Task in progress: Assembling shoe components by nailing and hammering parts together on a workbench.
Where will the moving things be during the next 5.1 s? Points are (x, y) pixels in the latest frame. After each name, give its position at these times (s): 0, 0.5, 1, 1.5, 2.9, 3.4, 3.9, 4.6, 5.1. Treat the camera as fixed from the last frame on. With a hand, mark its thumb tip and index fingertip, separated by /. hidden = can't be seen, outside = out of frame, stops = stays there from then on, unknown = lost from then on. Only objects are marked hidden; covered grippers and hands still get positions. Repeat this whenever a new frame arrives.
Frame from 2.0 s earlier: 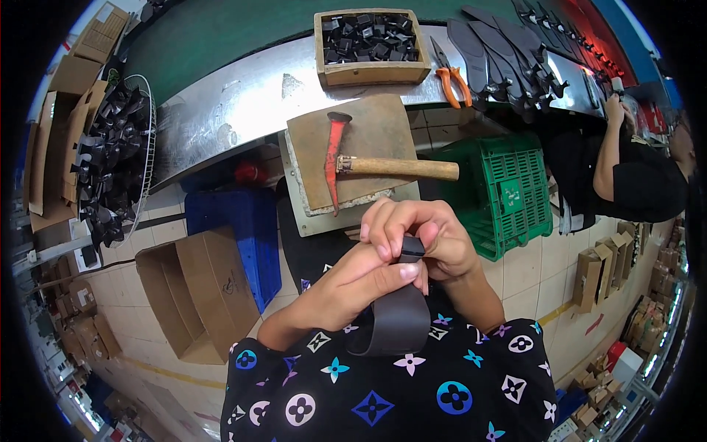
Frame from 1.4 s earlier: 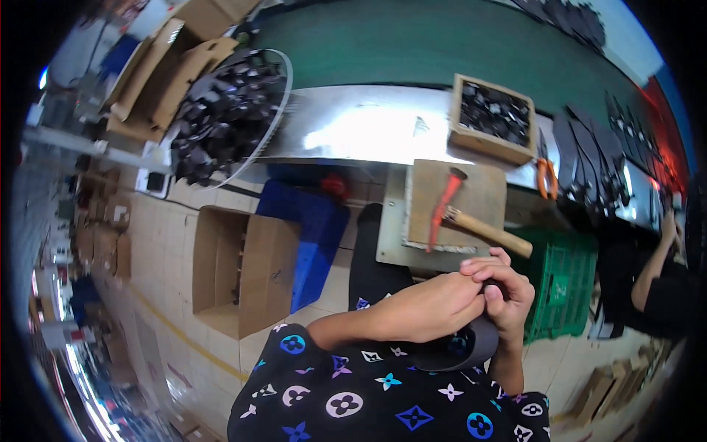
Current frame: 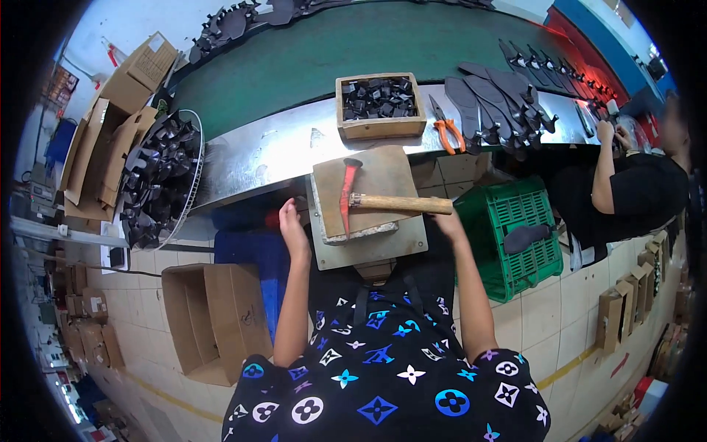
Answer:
red-headed hammer with wooden handle: (378, 202) (378, 202) (378, 202) (359, 224) (368, 230) (365, 228) (483, 272) (485, 204) (467, 170)
dark high-heel shoe sole: hidden hidden hidden hidden (517, 58) (247, 189) (357, 222) (344, 268) (344, 268)
work block with brown pad: (366, 190) (362, 204) (362, 209) (341, 206) (356, 219) stops
grey metal base plate: (369, 221) (364, 228) stops
left hand: (280, 214)/(286, 209) (301, 222)/(317, 222) (304, 232)/(318, 236) (293, 225)/(306, 201) (290, 210)/(278, 183) (277, 215)/(265, 201) (339, 178)/(330, 157) (345, 109)/(343, 107) (380, 221)/(380, 205)
right hand: (426, 204)/(423, 203) (417, 218)/(403, 217) (432, 191)/(422, 194) (402, 209)/(387, 205) (503, 54)/(499, 59) (381, 244)/(396, 203) (462, 265)/(461, 274) (455, 217)/(450, 217) (399, 208)/(397, 186)

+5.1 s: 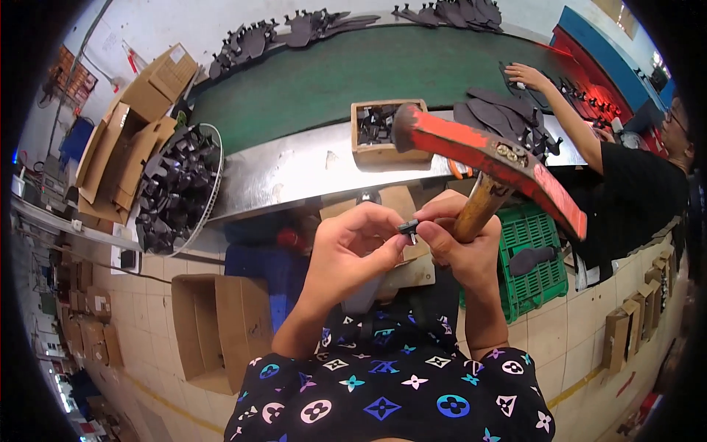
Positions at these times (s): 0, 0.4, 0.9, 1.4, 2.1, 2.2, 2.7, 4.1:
red-headed hammer with wooden handle: (486, 197) (472, 213) (396, 179) (378, 205) (410, 224) (397, 221) (446, 212) (382, 236)
dark high-heel shoe sole: (362, 290) (362, 290) (373, 268) (376, 280) (377, 279) (378, 279) (381, 275) (397, 352)
small black heel tip: (408, 228) (399, 241) (375, 205) (374, 208) (373, 211) (374, 211) (375, 212) (403, 299)
left hand: (401, 240)/(402, 225) (388, 249)/(380, 221) (376, 213)/(375, 201) (374, 222)/(371, 209) (372, 220)/(373, 208) (373, 221)/(373, 209) (378, 235)/(357, 185) (401, 318)/(419, 320)
right hand: (420, 229)/(419, 208) (407, 253)/(407, 234) (385, 209)/(385, 198) (383, 217)/(377, 204) (410, 253)/(413, 238) (409, 253)/(413, 240) (427, 249)/(427, 242) (409, 304)/(387, 300)

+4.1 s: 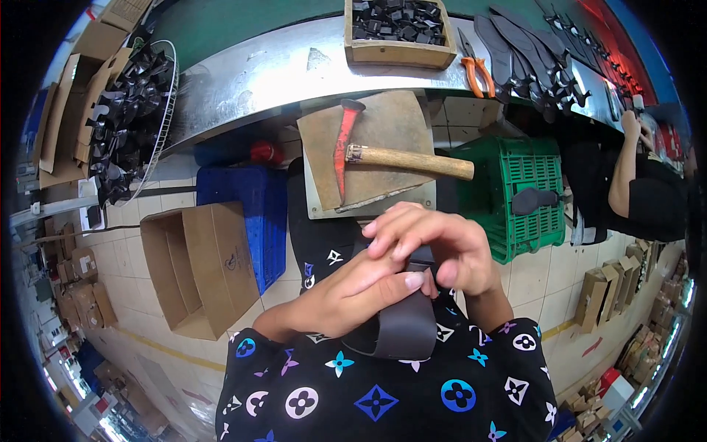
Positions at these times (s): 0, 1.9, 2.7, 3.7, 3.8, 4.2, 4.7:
red-headed hammer with wooden handle: (387, 158) (387, 158) (483, 227) (527, 144) (521, 142) (429, 118) (418, 84)
dark high-heel shoe sole: (404, 320) (522, 192) stops
dark high-heel shoe sole: hidden (444, 55) (372, 171) (372, 171) (372, 171) (372, 171) (385, 193)
small black heel tip: hidden hidden hidden (449, 148) (439, 150) (399, 126) (375, 113)
left hand: (415, 282)/(433, 278) (375, 141)/(338, 81) (368, 25)/(364, 19) (416, 164)/(440, 164) (410, 170)/(425, 168) (376, 159)/(380, 152) (376, 122)/(370, 108)
right hand: (434, 273)/(397, 257) (498, 47)/(475, 35) (467, 228)/(463, 241) (466, 165)/(452, 130) (455, 165)/(443, 132) (400, 134)/(399, 132) (391, 104)/(392, 96)

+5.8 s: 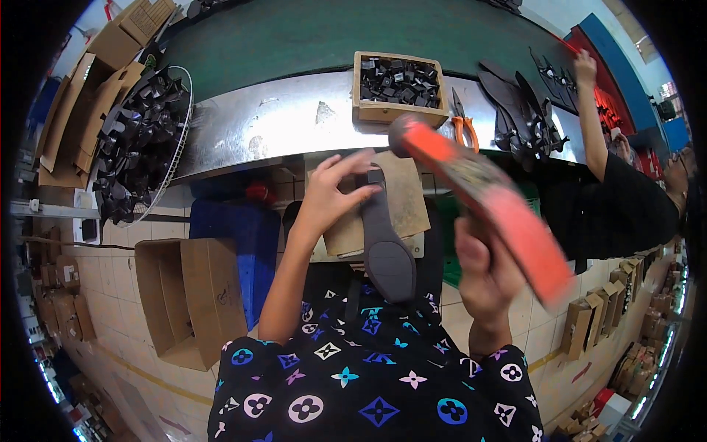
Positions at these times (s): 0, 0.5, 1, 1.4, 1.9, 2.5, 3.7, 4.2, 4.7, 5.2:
red-headed hammer with wooden handle: (477, 210) (416, 205) (388, 208) (394, 211) stops
dark high-heel shoe sole: (383, 243) (389, 246) (403, 326) (401, 348) (403, 367) (414, 338) (402, 373) (100, 91) hidden hidden
small black heel tip: (374, 176) (388, 212) (407, 265) (426, 296) (440, 321) (418, 280) (457, 339) hidden hidden hidden
left hand: (375, 193)/(368, 162) (374, 198)/(372, 164) (409, 292)/(399, 295) (424, 318)/(437, 327) (428, 344)/(428, 342) (419, 296)/(417, 304) (445, 357)/(437, 358) (103, 78)/(100, 90) (93, 120)/(85, 117) unknown
right hand: (450, 236)/(456, 206) (421, 224)/(421, 196) (396, 225)/(393, 200) (437, 315)/(412, 288) (445, 336)/(424, 306) (422, 287)/(400, 274) (466, 355)/(449, 314) (493, 210)/(483, 208) (543, 186)/(542, 182) (553, 125)/(558, 124)

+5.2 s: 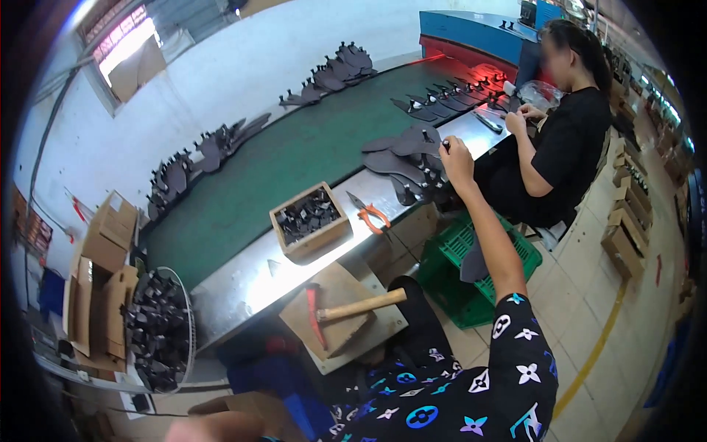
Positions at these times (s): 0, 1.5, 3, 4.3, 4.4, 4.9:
red-headed hammer with wooden handle: (345, 311) (448, 296) (329, 261) (326, 278) (327, 282) (352, 290)
dark high-heel shoe sole: (422, 141) (339, 329) (349, 327) (358, 334) stops
right hand: (441, 145)/(446, 140) (432, 308)/(442, 316) (322, 283)/(319, 274) (332, 285)/(321, 277) (334, 286)/(326, 279) (353, 305)/(347, 289)

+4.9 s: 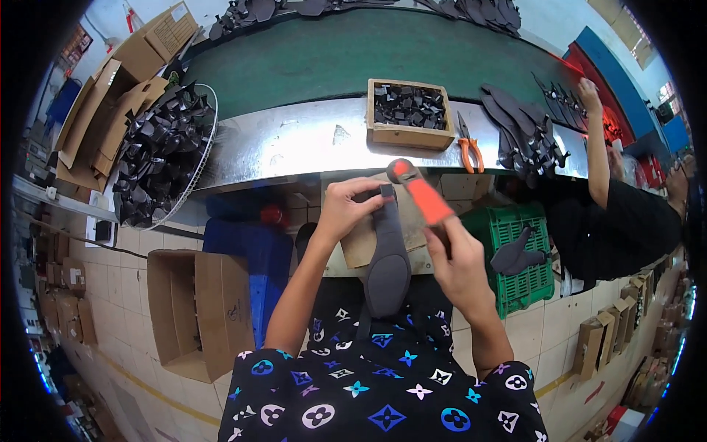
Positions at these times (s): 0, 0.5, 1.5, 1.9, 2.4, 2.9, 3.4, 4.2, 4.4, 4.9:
red-headed hammer with wooden handle: (433, 214) (431, 212) (398, 225) stops
dark high-heel shoe sole: (388, 260) (388, 257) (395, 353) (393, 384) (389, 396) (392, 396) (401, 359) (392, 331) (398, 353) (402, 363)
small black heel tip: (387, 191) (393, 215) (413, 294) (434, 343) (430, 365) (429, 356) (412, 297) (398, 268) (419, 284) hidden
left hand: (383, 198)/(385, 185) (387, 213)/(375, 171) (409, 315)/(417, 325) (413, 359)/(427, 372) (404, 378)/(416, 387) (406, 370)/(406, 373) (401, 312)/(401, 312) (402, 283)/(402, 296) (419, 304)/(423, 309) (413, 321)/(415, 309)
right hand: (428, 232)/(432, 211) (426, 236)/(429, 219) (420, 295)/(401, 275) (435, 352)/(425, 325) (429, 368)/(424, 344) (429, 370)/(428, 336) (404, 309)/(387, 279) (403, 270)/(374, 266) (439, 287)/(391, 277) (410, 308)/(391, 300)

